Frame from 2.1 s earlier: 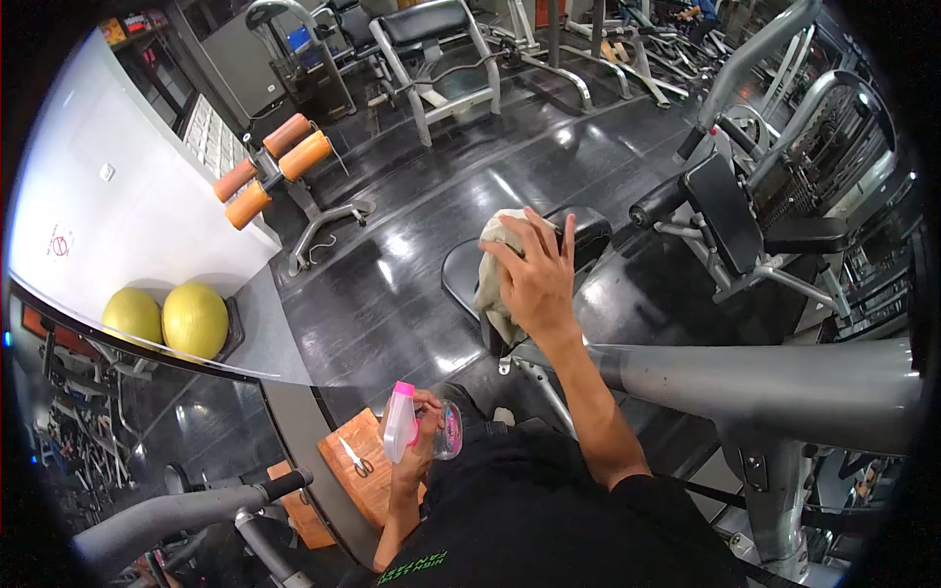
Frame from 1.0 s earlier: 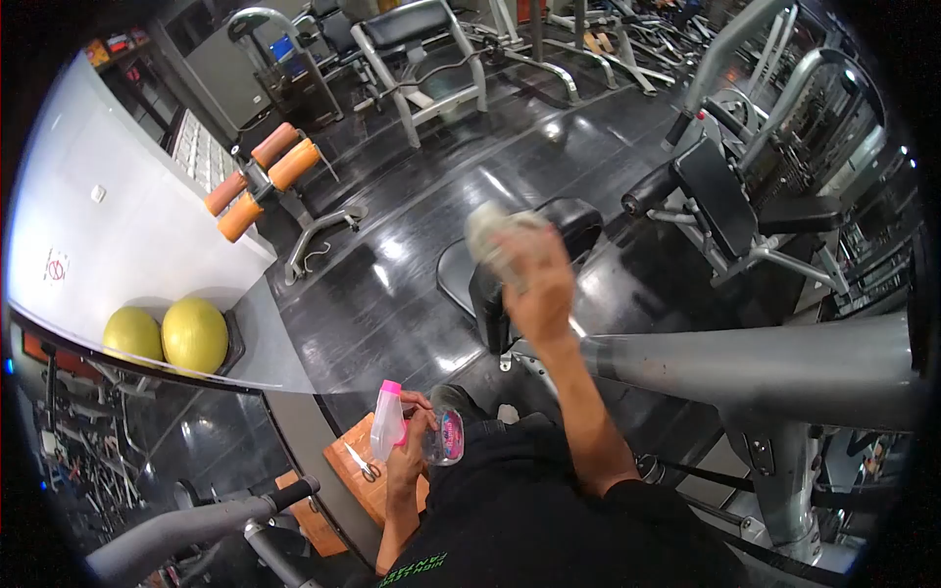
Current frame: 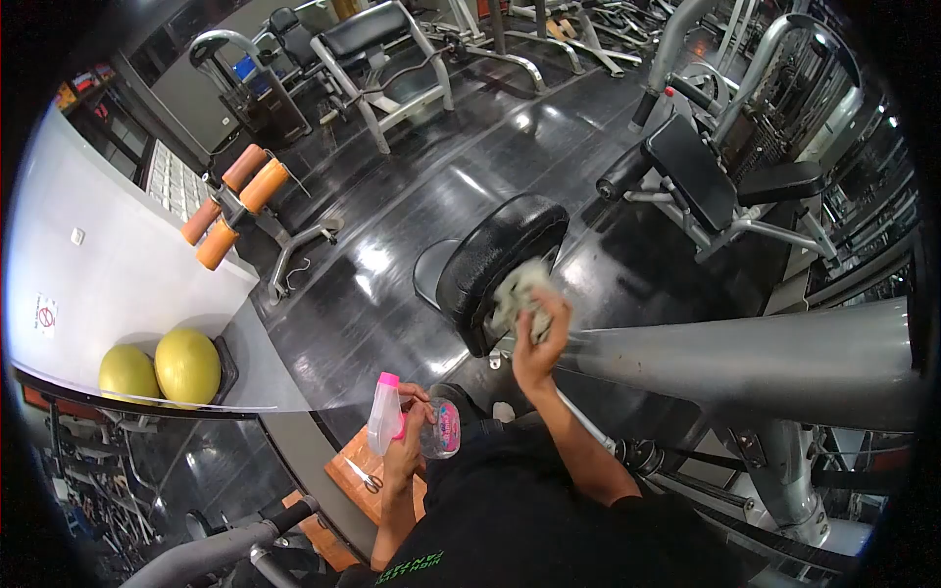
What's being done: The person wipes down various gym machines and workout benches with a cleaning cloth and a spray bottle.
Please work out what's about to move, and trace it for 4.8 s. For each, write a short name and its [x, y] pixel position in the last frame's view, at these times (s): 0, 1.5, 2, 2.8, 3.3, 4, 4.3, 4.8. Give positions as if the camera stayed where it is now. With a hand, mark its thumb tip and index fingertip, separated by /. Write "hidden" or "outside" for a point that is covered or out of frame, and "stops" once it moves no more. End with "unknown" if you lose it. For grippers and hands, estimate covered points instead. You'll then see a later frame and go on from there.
beige cleaning cloth: [522, 298] [531, 276] [496, 340] [561, 261] [493, 217] [540, 189] [489, 167] [411, 207]
clear spray bottle with pink nozzle: [413, 422] [416, 422] [417, 419] [408, 423] [396, 413] [359, 276] [367, 239] [380, 237]
left hand: [421, 403]/[419, 394] [424, 403]/[420, 394] [425, 399]/[421, 391] [416, 401]/[414, 395] [409, 394]/[406, 388] [382, 267]/[378, 257] [385, 245]/[393, 233] [393, 232]/[412, 216]
right hand: [523, 311]/[533, 295] [566, 285]/[584, 245] [511, 353]/[514, 322] [568, 275]/[591, 251] [476, 261]/[470, 232] [534, 177]/[539, 168] [495, 159]/[504, 143] [383, 199]/[419, 171]

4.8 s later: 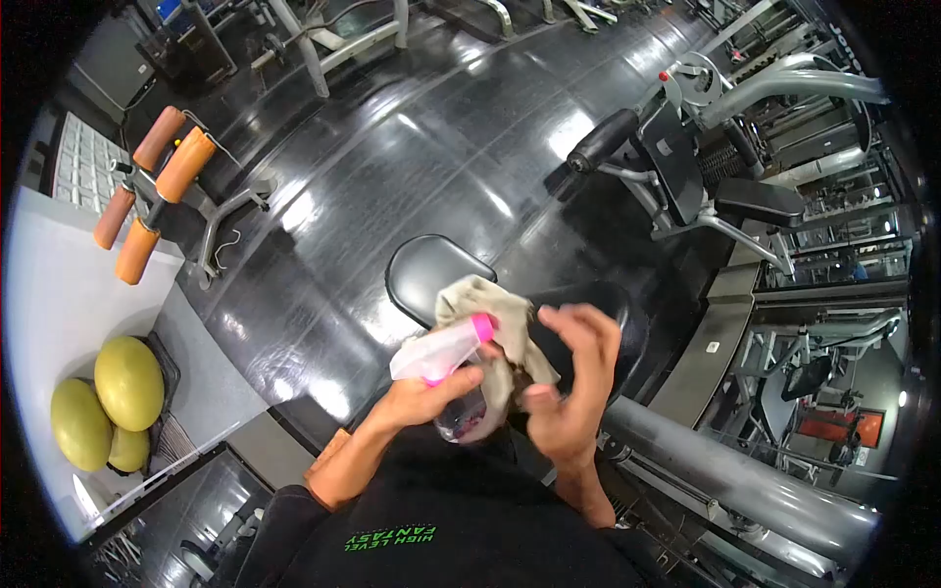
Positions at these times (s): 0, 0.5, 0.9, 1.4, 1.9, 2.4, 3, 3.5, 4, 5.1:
beige cleaning cloth: [493, 326] [459, 346] [466, 328] [522, 320] [530, 321] [531, 321] [548, 344] [582, 303] [625, 272] [587, 308]
clear spray bottle with pink nozzle: [451, 373] [453, 400] [532, 425] [585, 447] [568, 441] [561, 436] [586, 437] stops
left hand: [480, 377]/[489, 333] [451, 392]/[452, 347] [453, 356]/[465, 318] [511, 322]/[522, 295] [517, 306]/[531, 289] [519, 309]/[532, 288] [544, 375]/[567, 360] [590, 325]/[609, 317] [635, 290]/[652, 274] [590, 332]/[601, 301]
right hand: [511, 386]/[543, 316] [458, 448]/[470, 365] [512, 440]/[533, 393] [576, 429]/[586, 389] [555, 407]/[574, 382] [548, 401]/[560, 373] [611, 403]/[615, 366] [622, 399]/[626, 362] [626, 398]/[630, 362] [633, 417]/[646, 378]

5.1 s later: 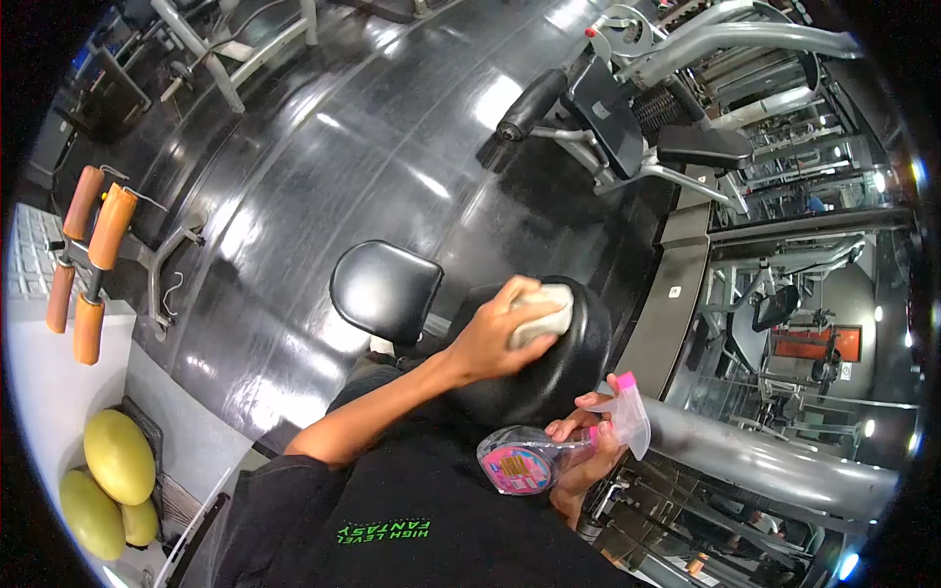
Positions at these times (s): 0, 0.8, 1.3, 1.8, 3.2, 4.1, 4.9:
beige cleaning cloth: [541, 313] [484, 292] [459, 308] [472, 296] [444, 361] [484, 351] [565, 283]
clear spray bottle with pink nozzle: [556, 448] [557, 452] [557, 452] [558, 452] [557, 450] [564, 436] [591, 466]
left hand: [548, 337]/[555, 303] [499, 279]/[494, 267] [470, 307]/[466, 303] [488, 281]/[485, 272] [455, 347]/[453, 340] [490, 351]/[492, 335] [597, 279]/[600, 269]
right hand: [607, 423]/[614, 376] [614, 418]/[618, 373] [615, 417]/[623, 371] [618, 422]/[624, 376] [601, 412]/[604, 368] [622, 419]/[624, 385] [648, 474]/[661, 439]

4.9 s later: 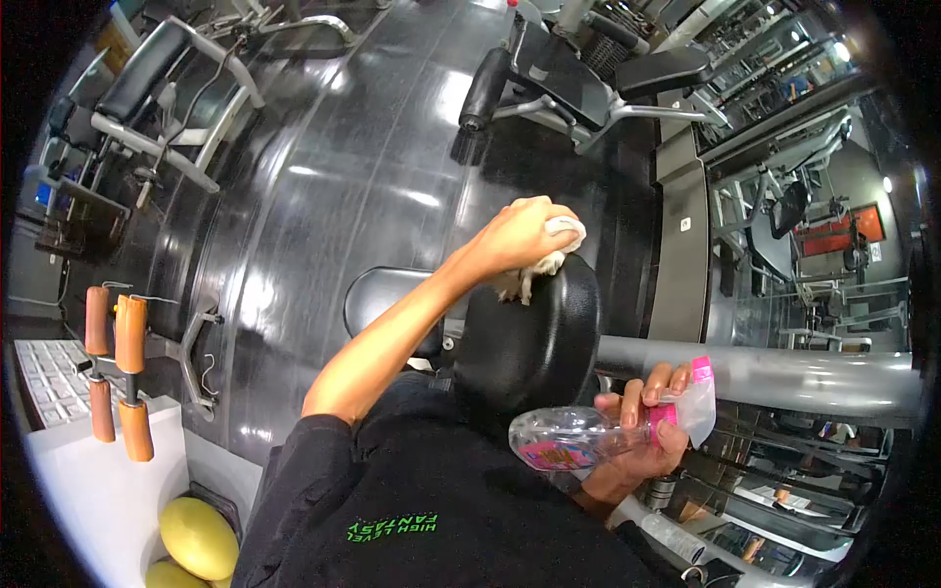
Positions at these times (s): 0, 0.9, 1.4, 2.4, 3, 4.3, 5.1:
beige cleaning cloth: [544, 253] [538, 265] [500, 328] [489, 431] [485, 393] [404, 388] [401, 409]
clear spray bottle with pink nozzle: [606, 432] [578, 442] [580, 441] [642, 435] [609, 433] [452, 424] [448, 420]
left hand: [574, 238]/[575, 227] [565, 237]/[560, 219] [514, 319]/[511, 304] [477, 417]/[468, 407] [478, 363]/[468, 348] [379, 367]/[387, 364] [369, 388]/[377, 382]
right hand: [669, 427]/[676, 386] [631, 415]/[626, 374] [631, 399]/[617, 368] [677, 390]/[646, 371] [643, 398]/[616, 367] [423, 396]/[424, 387] [428, 387]/[429, 379]

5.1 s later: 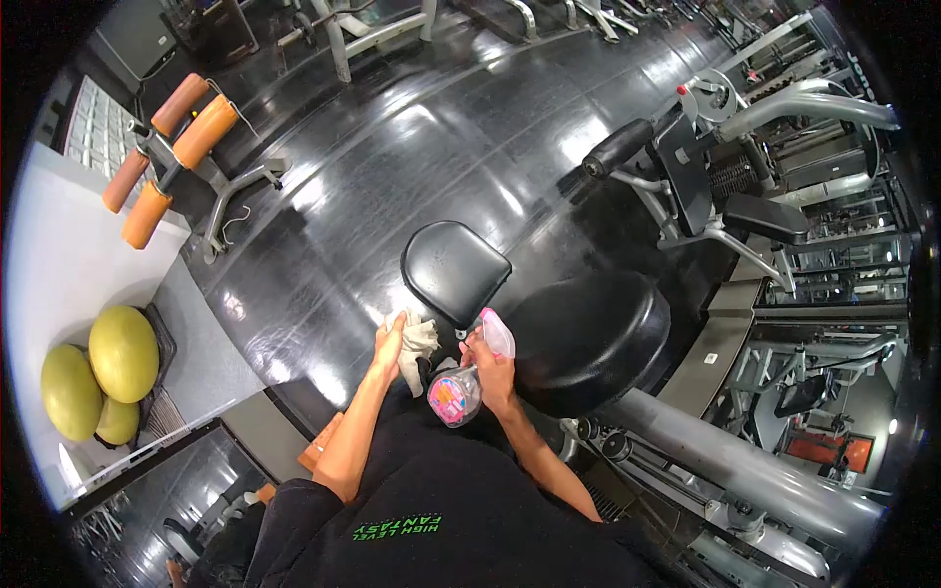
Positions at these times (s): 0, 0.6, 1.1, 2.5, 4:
beige cleaning cloth: [416, 348] [407, 333] [389, 289] [434, 294] [389, 304]
clear spray bottle with pink nozzle: [469, 375] [468, 367] [461, 329] [404, 302] [347, 289]
left hand: [402, 312]/[410, 312] [393, 303]/[401, 304] [397, 259]/[400, 265] [412, 289]/[419, 268] [363, 287]/[358, 278]
right hand: [471, 335]/[475, 330] [466, 323]/[468, 316] [472, 296]/[475, 299] [418, 289]/[408, 282] [405, 298]/[382, 291]

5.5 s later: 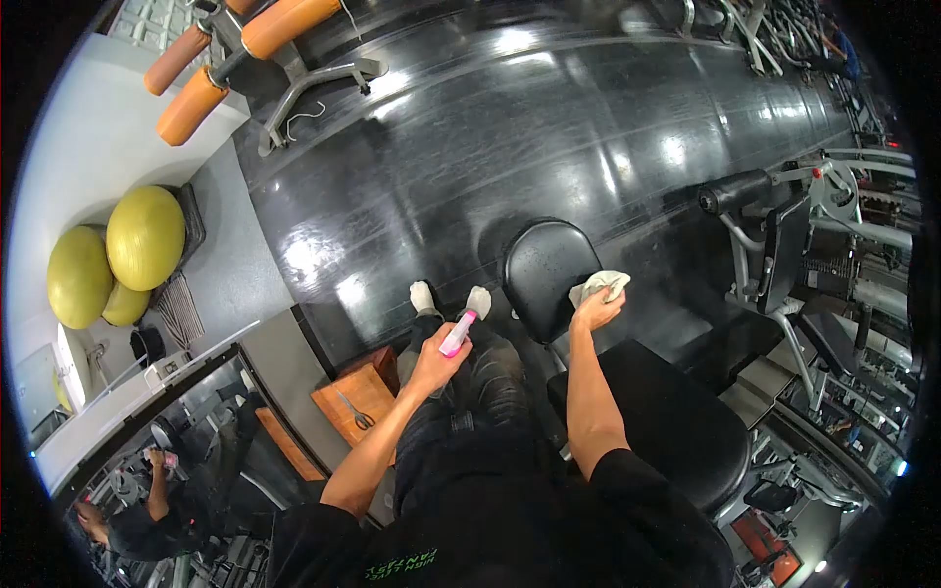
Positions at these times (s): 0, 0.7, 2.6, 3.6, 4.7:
beige cleaning cloth: [600, 287] [584, 278] [503, 260] [516, 227] [590, 234]
right hand: [610, 285]/[622, 287] [581, 286]/[601, 270] [530, 270]/[511, 257] [508, 238]/[502, 237] [584, 260]/[586, 235]

